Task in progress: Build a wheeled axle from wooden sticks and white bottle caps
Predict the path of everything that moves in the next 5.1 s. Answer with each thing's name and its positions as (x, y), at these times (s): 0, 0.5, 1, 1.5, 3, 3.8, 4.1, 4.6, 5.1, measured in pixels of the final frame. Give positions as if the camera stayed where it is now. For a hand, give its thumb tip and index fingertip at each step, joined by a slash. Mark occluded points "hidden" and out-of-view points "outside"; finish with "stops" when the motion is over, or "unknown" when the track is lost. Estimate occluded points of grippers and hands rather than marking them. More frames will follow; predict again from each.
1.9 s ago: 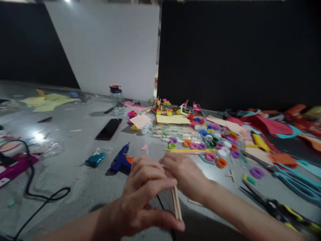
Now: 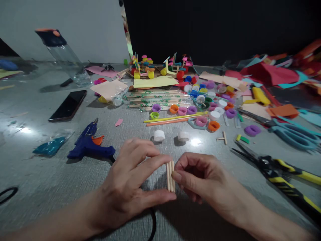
bundle of short wooden sticks: (170, 177) (170, 177) (171, 180) (168, 174) (158, 169) (159, 163) (163, 164) stops
left hand: (174, 195)/(169, 161) (172, 191)/(172, 162) (174, 195)/(173, 165) (173, 189)/(170, 159) (152, 159)/(159, 154) (152, 163)/(155, 161) (157, 165)/(156, 164) (157, 166)/(157, 163) (141, 149)/(146, 146)
right hand: (169, 173)/(180, 182) (168, 177)/(180, 183) (169, 180)/(181, 186) (176, 165)/(182, 183) (164, 186)/(170, 178) (168, 169)/(170, 171) (172, 163)/(174, 169) (172, 164)/(174, 168) (176, 162)/(177, 162)

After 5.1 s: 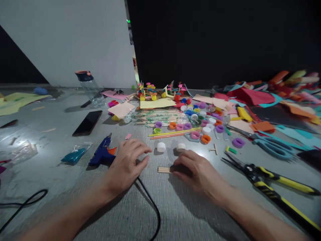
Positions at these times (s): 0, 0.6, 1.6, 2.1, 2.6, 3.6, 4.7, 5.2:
bundle of short wooden sticks: (165, 170) (166, 170) (166, 170) (166, 170) (166, 170) (165, 174) (176, 166) (177, 158)
white bottle cap: (161, 147) (161, 146) (162, 156) (163, 156) (162, 156) (159, 155) (163, 157) (161, 156)
white bottle cap: (181, 147) (180, 149) (183, 157) (179, 156) (179, 155) hidden (181, 157) (181, 157)
left hand: (149, 156)/(152, 154) (160, 153)/(162, 143) (161, 161)/(161, 155) (161, 161)/(161, 155) (161, 160)/(161, 156) (158, 160)/(159, 155) (161, 161)/(164, 157) (160, 161)/(163, 158)
right hand: (177, 168)/(177, 168) (180, 151)/(177, 149) (183, 159)/(179, 154) (181, 160)/(181, 157) (180, 158)/(180, 156) (170, 174)/(170, 175) (177, 167)/(176, 171) (180, 159)/(178, 161)

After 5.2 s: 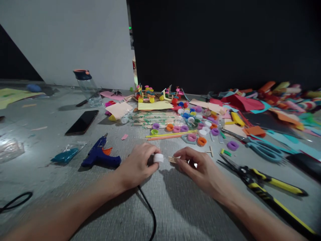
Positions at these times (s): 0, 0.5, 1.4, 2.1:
bundle of short wooden sticks: (175, 159) (168, 150) (169, 148) hidden
white bottle cap: (159, 158) (160, 151) (158, 150) (158, 149)
left hand: (157, 162)/(160, 159) (160, 153)/(163, 150) (157, 154)/(159, 149) (157, 154)/(159, 144)
right hand: (177, 160)/(175, 162) (171, 147)/(169, 148) (171, 146)/(171, 150) (159, 166)/(162, 170)

